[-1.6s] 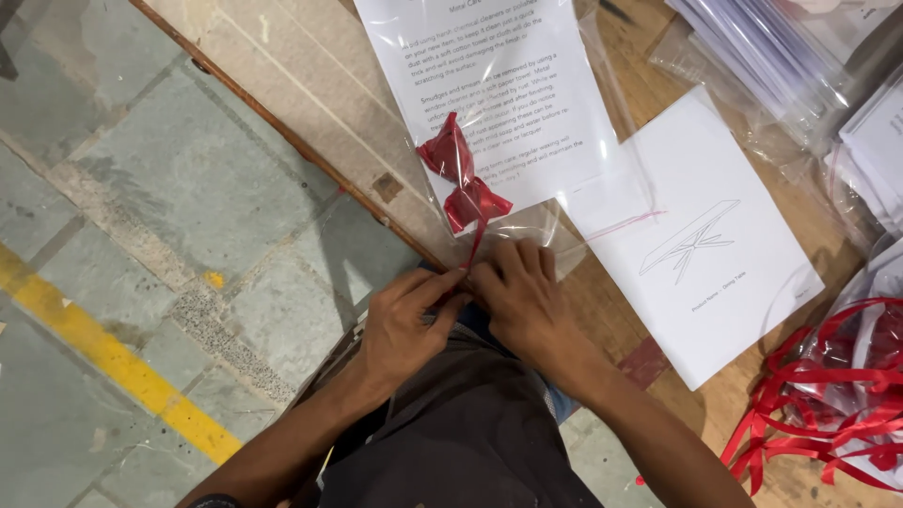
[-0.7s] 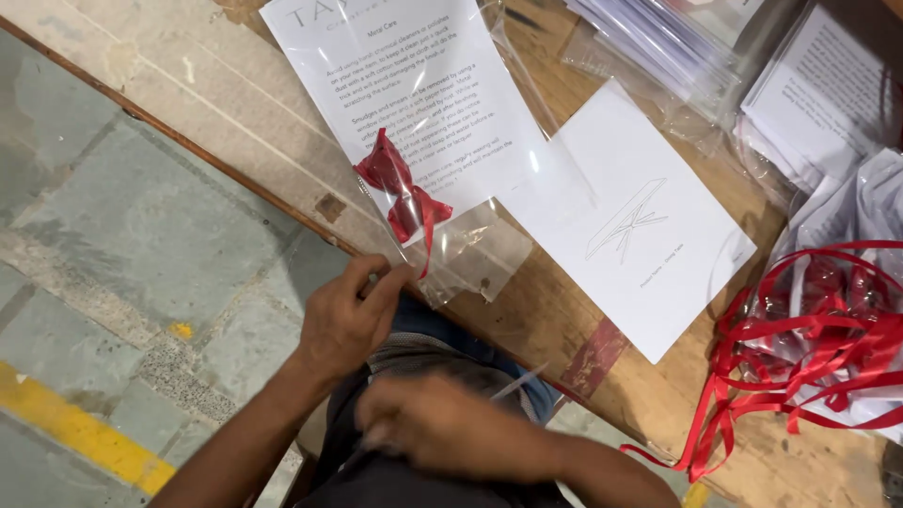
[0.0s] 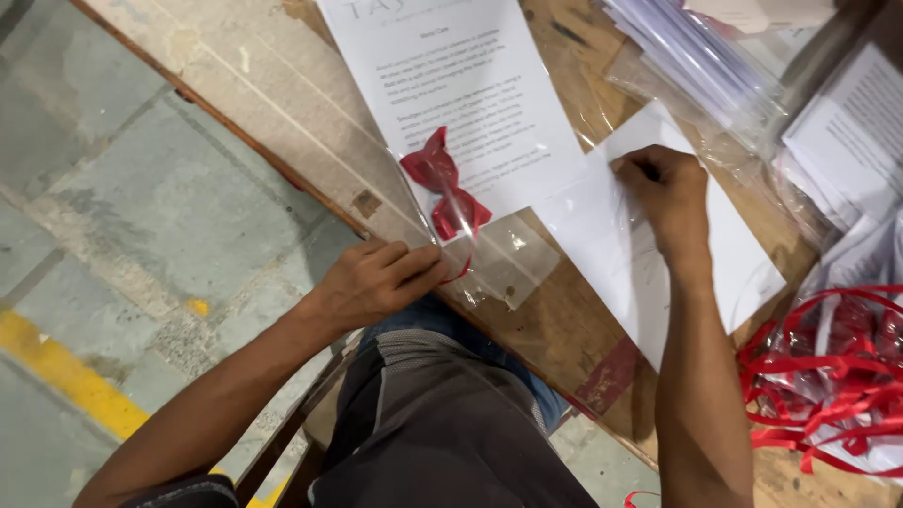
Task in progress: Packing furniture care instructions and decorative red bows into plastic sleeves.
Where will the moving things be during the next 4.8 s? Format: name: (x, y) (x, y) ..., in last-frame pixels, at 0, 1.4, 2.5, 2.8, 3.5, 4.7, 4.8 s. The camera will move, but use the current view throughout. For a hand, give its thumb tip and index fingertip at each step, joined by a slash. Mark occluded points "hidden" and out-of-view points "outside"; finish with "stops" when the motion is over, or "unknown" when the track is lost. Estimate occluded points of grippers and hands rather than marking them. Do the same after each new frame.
clear sleeve with care sheet and red bow: (459, 120) (467, 114) (485, 120) (487, 112) (490, 112) (485, 106) (486, 106)
left hand: (424, 275)/(440, 261) (433, 276)/(434, 256) (415, 269)/(413, 254) (419, 245)/(409, 245) (419, 229)/(418, 221) (419, 224)/(420, 222) (419, 220)/(419, 219)
right hand: (619, 167)/(623, 159) (627, 180)/(628, 168) (610, 245)/(604, 228) (616, 226)/(619, 220) (616, 220)/(618, 214) (611, 214)/(618, 217) (611, 213)/(618, 218)

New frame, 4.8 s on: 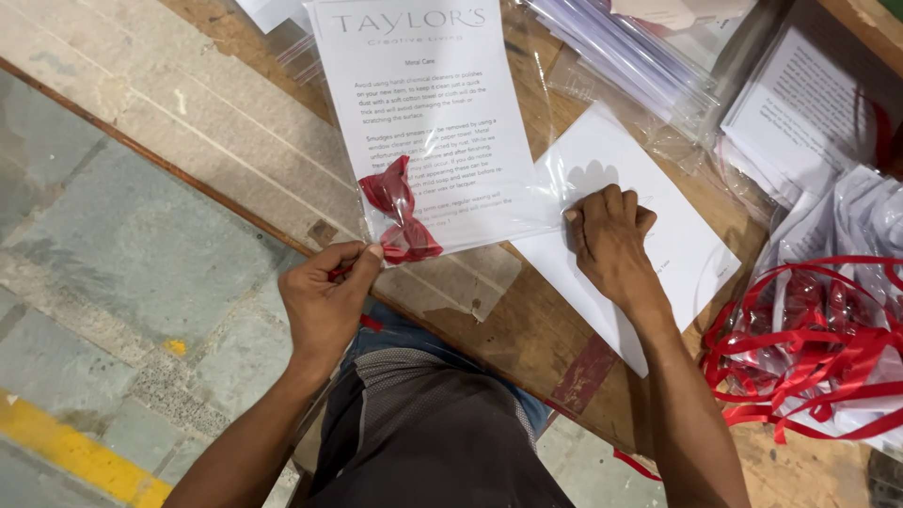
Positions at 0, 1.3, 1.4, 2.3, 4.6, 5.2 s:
clear sleeve with care sheet and red bow: (430, 127) (429, 130) (429, 131) (431, 130) outside outside
left hand: (376, 248)/(377, 246) (421, 261)/(428, 220) (467, 271)/(460, 217) (453, 278)/(440, 217) outside outside
right hand: (567, 216)/(576, 221) (572, 220)/(586, 222) (573, 218)/(588, 219) (475, 253)/(494, 200) unknown

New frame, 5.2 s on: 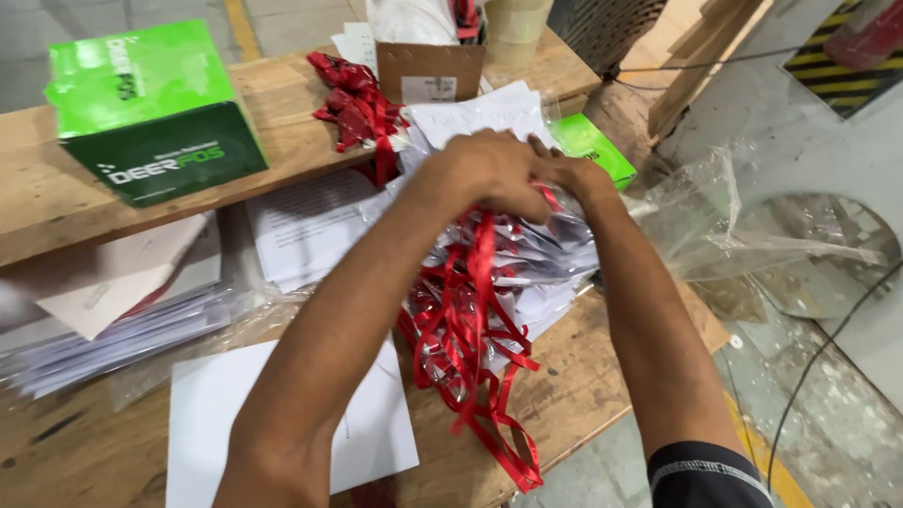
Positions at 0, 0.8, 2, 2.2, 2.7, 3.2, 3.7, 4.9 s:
white sheet with table diagram: (289, 423) (289, 423) (333, 402) (327, 409) (320, 405) (313, 410) (302, 415) (314, 405)
left hand: (541, 228)/(532, 182) (514, 260)/(521, 160) (297, 501)/(240, 495) (294, 501)/(241, 484) outside/(231, 504) (247, 506)/(206, 472) (232, 501)/(197, 472) (236, 485)/(225, 466)
right hand: (514, 174)/(501, 145) (497, 136)/(494, 125) (340, 435)/(341, 370) (335, 438)/(336, 374) (328, 438)/(330, 373) (325, 439)/(327, 374) (316, 443)/(310, 386) (285, 468)/(271, 449)

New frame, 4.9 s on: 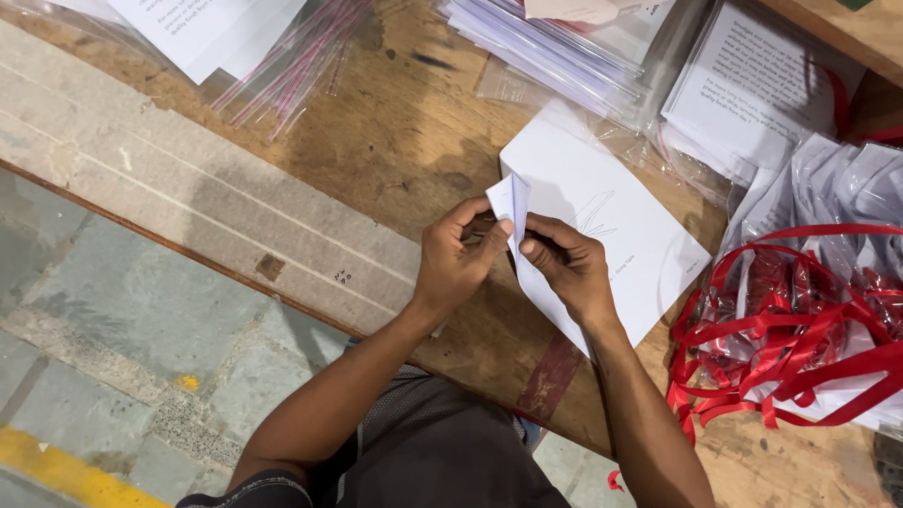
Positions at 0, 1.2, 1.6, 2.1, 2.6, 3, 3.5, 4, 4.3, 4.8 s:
white sheet with table diagram: (600, 233) (595, 222) (601, 232) (595, 224) (591, 220) (542, 216) (488, 204) (559, 163) (542, 178) (526, 196)
left hand: (510, 225)/(504, 199) (505, 228)/(500, 211) (505, 223)/(500, 224) (524, 251)/(503, 200) (501, 225)/(510, 240) (428, 205)/(441, 198) (421, 177)/(397, 123) (436, 141)/(439, 127) (319, 34)/outside (257, 18)/outside
right hand: (522, 246)/(520, 220) (519, 244)/(517, 219) (538, 235)/(535, 242) (537, 240)/(540, 252) (503, 245)/(506, 240) (607, 208)/(648, 184) (598, 211)/(629, 163) (634, 195)/(599, 145) (592, 193)/(605, 165) (595, 219)/(604, 200)

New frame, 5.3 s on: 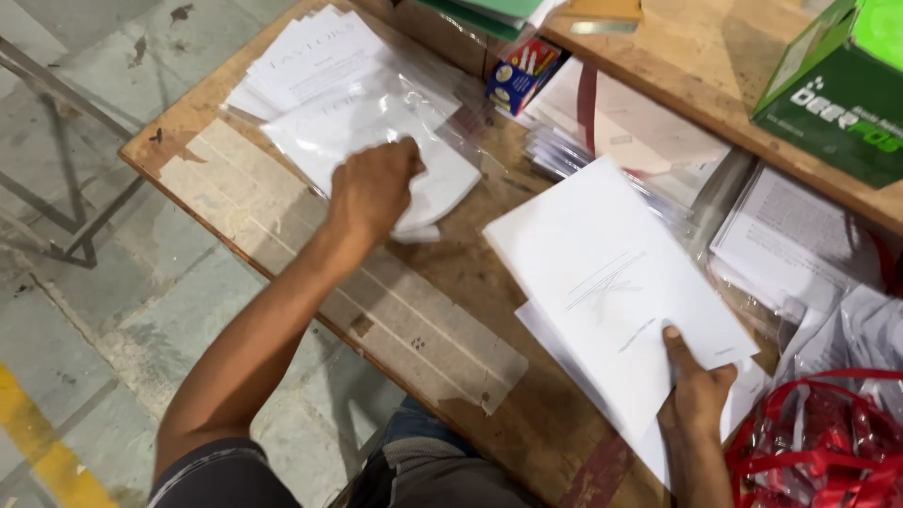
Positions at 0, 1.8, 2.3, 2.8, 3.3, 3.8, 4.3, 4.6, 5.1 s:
white sheet with table diagram: (615, 289) hidden hidden (532, 449) (526, 357) (499, 304) hidden hidden hidden
clear sleeve with care sheet: (370, 155) (410, 202) (421, 197) (420, 195) (411, 200) (405, 211) (429, 222) stops
left hand: (414, 167)/(409, 166) (418, 294)/(428, 261) (429, 317)/(430, 308) (421, 296)/(427, 285) (424, 308)/(428, 293) (426, 323)/(435, 301) (441, 341)/(440, 325) (436, 338)/(447, 313) (435, 338)/(456, 310)

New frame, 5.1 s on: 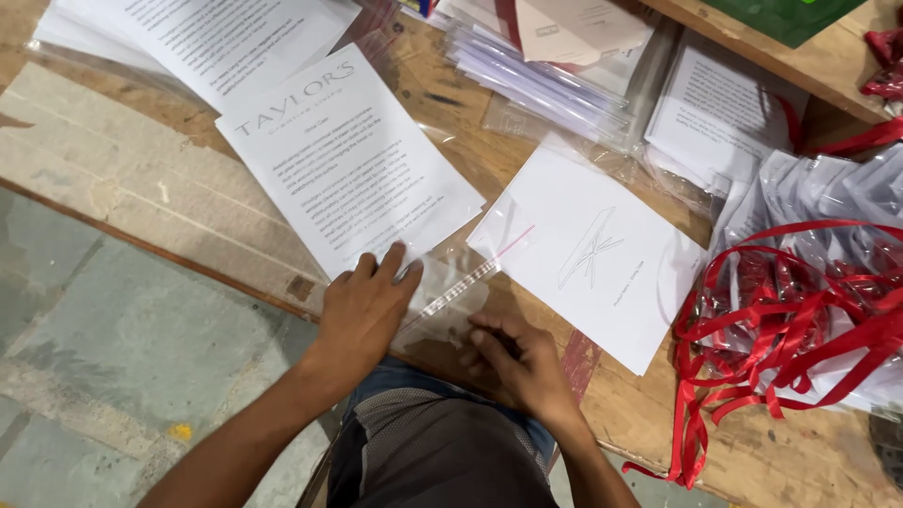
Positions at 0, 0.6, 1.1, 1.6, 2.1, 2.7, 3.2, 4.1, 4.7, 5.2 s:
clear sleeve with care sheet: (353, 169) (343, 164) (321, 177) (322, 177) (359, 160) (361, 171) (368, 172) (366, 160) (379, 121) (375, 127)
red bow with ribbon tail: hidden outside outside (685, 141) (452, 268) (358, 233) (367, 236) (350, 216) (378, 177) (373, 183)
left hand: (393, 298)/(408, 264) (393, 290)/(415, 267) (385, 291)/(397, 276) (386, 293)/(400, 271) (401, 267)/(416, 229) (368, 294)/(386, 281) (386, 253)/(383, 209) (391, 266)/(369, 215) (396, 293)/(399, 245) (374, 292)/(346, 233)
right hand: (478, 337)/(470, 319) outside outside unknown

